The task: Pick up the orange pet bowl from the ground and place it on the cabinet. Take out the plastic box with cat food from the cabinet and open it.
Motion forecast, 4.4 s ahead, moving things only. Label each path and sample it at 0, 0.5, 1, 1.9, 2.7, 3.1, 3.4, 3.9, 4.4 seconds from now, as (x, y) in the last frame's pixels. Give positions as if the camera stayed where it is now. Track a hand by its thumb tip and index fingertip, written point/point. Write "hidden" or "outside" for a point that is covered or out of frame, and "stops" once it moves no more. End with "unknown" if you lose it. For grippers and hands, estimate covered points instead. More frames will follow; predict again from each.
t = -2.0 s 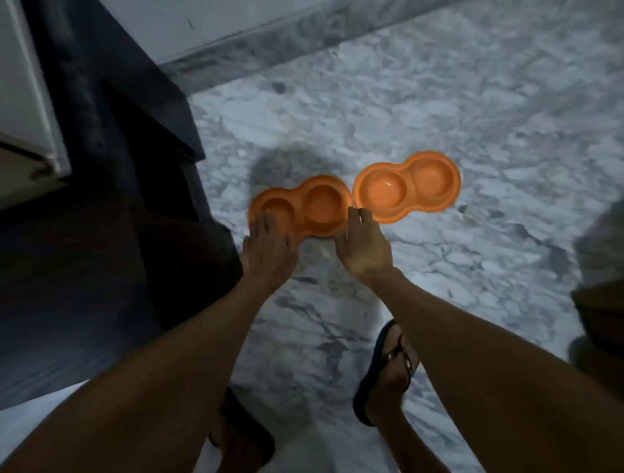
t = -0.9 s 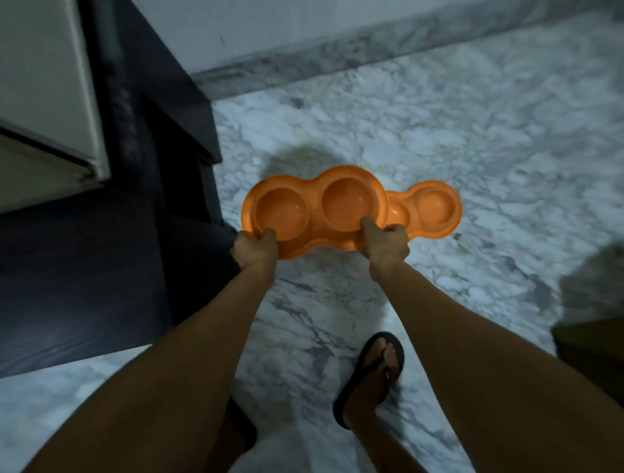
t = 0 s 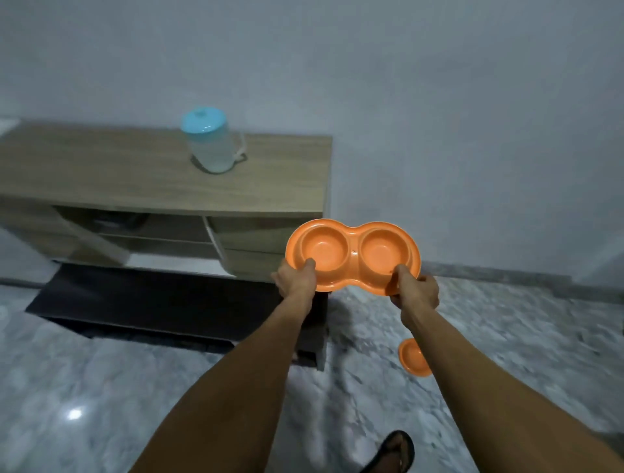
orange double pet bowl: (353, 256) (186, 229) (127, 177) (146, 162) stops
clear plastic cat food box: (119, 220) (119, 220) (119, 220) (119, 220) (119, 220) (119, 220) (119, 220) (117, 214) (93, 246)
blue-rimmed plastic box lid: hidden hidden hidden hidden hidden hidden (93, 214) (105, 210) (75, 237)
left hand: (311, 258)/(298, 260) (132, 237)/(124, 244) (81, 179)/(78, 191) (114, 157)/(113, 172) (26, 182)/(32, 196) (31, 217)/(43, 228) (75, 218)/(79, 218) (86, 215)/(91, 216) (59, 243)/(70, 247)
right hand: (398, 268)/(407, 276) (225, 230)/(248, 238) (163, 171)/(184, 182) (166, 157)/(188, 175) (104, 189)/(127, 202) (94, 227)/(98, 233) (115, 226)/(122, 228) (117, 214)/(132, 214) (95, 245)/(96, 243)

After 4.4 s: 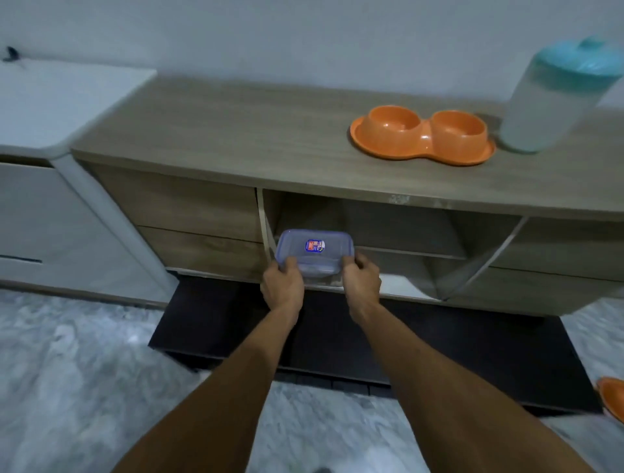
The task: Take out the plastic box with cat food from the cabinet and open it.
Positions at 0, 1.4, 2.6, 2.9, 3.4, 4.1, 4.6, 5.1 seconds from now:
clear plastic cat food box: (315, 259) (294, 104) stops
blue-rimmed plastic box lid: (315, 246) (294, 82) (300, 114) (300, 116) (299, 109) (300, 107) stops
left hand: (289, 255)/(289, 261) (267, 96)/(269, 106) (262, 79)/(260, 112) (261, 82)/(259, 113) (259, 73)/(253, 99) (289, 102)/(261, 82) (295, 102)/(261, 87) (290, 108)/(287, 127)
right hand: (345, 259)/(338, 256) (322, 108)/(314, 96) (344, 91)/(339, 113) (343, 99)/(341, 114) (341, 87)/(342, 110) (287, 91)/(289, 109) (310, 98)/(330, 110) (307, 88)/(329, 106)

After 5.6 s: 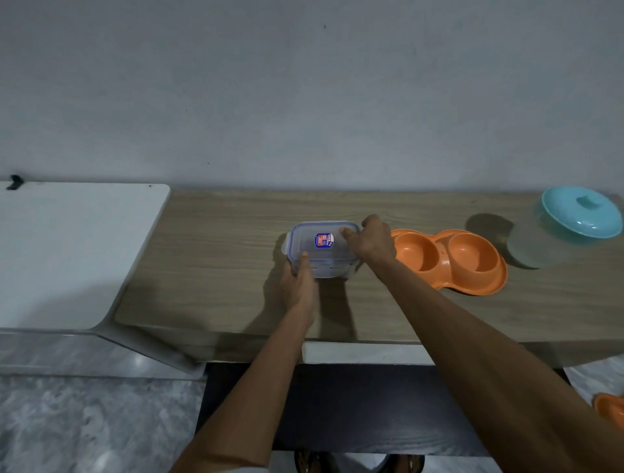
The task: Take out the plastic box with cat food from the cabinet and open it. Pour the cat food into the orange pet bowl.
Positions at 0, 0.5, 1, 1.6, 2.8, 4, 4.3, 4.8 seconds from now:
clear plastic cat food box: (324, 256) (323, 251) (322, 250) (323, 251) (487, 220) (478, 222) stops
blue-rimmed plastic box lid: (324, 241) (313, 198) (324, 208) (324, 214) stops
left hand: (305, 255)/(300, 254) (290, 252)/(299, 258) (292, 255)/(295, 253) (292, 254)/(294, 255) (419, 287)/(390, 270) (415, 286)/(391, 274) stops
right hand: (342, 227)/(363, 226) (347, 194)/(349, 187) (352, 207)/(351, 199) (348, 245)/(354, 252) (487, 210)/(512, 210) (475, 222)/(500, 209) (475, 222)/(500, 210) (494, 207)/(509, 202)

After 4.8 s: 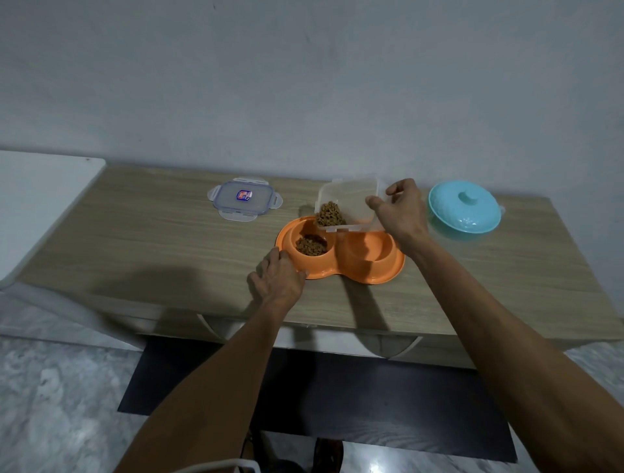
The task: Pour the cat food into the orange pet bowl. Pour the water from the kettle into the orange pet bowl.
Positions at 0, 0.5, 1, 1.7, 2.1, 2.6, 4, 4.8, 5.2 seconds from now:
clear plastic cat food box: (350, 205) (333, 182) (316, 192) stops
water pitcher with blue lid: (460, 217) (460, 217) (460, 217) (460, 217) (460, 217) (449, 222) (436, 211) stops
left hand: (307, 271)/(289, 258) (306, 270)/(288, 258) (305, 270)/(286, 254) (315, 266)/(286, 239) (370, 262)/(345, 234) (376, 259)/(348, 235) stops
right hand: (368, 196)/(387, 192) (360, 182)/(355, 191) (344, 185)/(340, 192) (385, 153)/(379, 170) (488, 162)/(481, 182) (505, 191)/(488, 210) (481, 168)/(476, 191) (484, 163)/(478, 186) (483, 170)/(480, 191)

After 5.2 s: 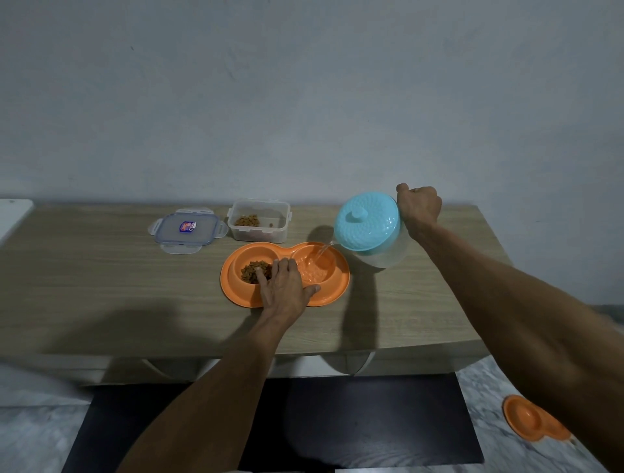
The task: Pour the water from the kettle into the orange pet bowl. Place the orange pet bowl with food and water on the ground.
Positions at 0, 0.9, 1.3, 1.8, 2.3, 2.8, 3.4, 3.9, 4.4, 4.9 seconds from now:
orange double pet bowl: (285, 273) (285, 273) (285, 273) (285, 273) (287, 272) (288, 277) (357, 332) (592, 456) outside outside
water pitcher with blue lid: (371, 229) (371, 235) (379, 236) (383, 238) (383, 238) (383, 238) (383, 238) (383, 238) (383, 238) hidden
left hand: (319, 283)/(291, 257) (319, 283)/(291, 257) (318, 284)/(292, 257) (315, 276)/(290, 256) (252, 268)/(222, 269) (245, 273)/(230, 281) (310, 326)/(290, 326) (536, 434)/(489, 413) outside outside/(593, 387)
right hand: (405, 189)/(404, 208) (408, 208)/(406, 219) (414, 216)/(410, 223) (435, 223)/(415, 231) (373, 273)/(385, 284) (327, 273)/(348, 285) (418, 353)/(427, 362) outside outside outside

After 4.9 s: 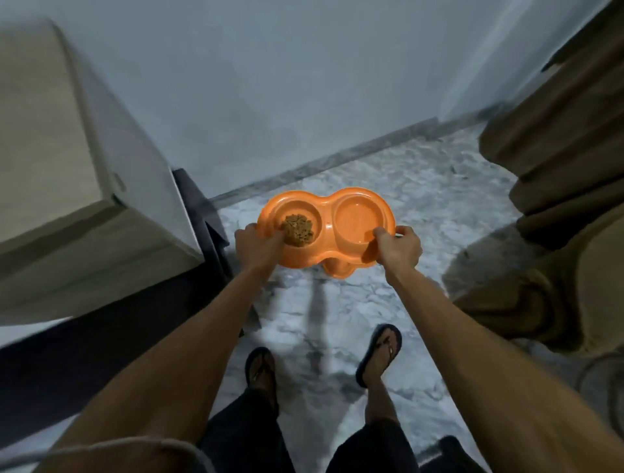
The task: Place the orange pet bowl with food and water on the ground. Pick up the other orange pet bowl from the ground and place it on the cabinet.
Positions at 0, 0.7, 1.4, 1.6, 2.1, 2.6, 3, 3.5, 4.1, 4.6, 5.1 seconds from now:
orange double pet bowl: (327, 226) (294, 246) (282, 256) (283, 257) (283, 259) (283, 259) (283, 259) (283, 259) (283, 259) (283, 259) hidden
orange double pet bowl: (341, 267) (341, 267) (341, 267) (341, 267) (341, 267) (350, 256) (350, 241) (349, 164) (145, 188) outside outside
left hand: (282, 228)/(269, 237) (271, 253)/(268, 256) (261, 263)/(261, 266) (262, 264)/(261, 267) (286, 257)/(275, 266) (337, 264)/(326, 270) (334, 249)/(326, 254) (315, 176)/(301, 180) (29, 226)/(20, 241) outside outside
right hand: (374, 227)/(388, 229) (318, 241)/(327, 240) (303, 252)/(306, 254) (303, 254)/(307, 256) (332, 244)/(336, 242) (371, 251)/(379, 249) (376, 237)/(383, 236) (392, 155)/(400, 153) (243, 149)/(279, 142) outside outside

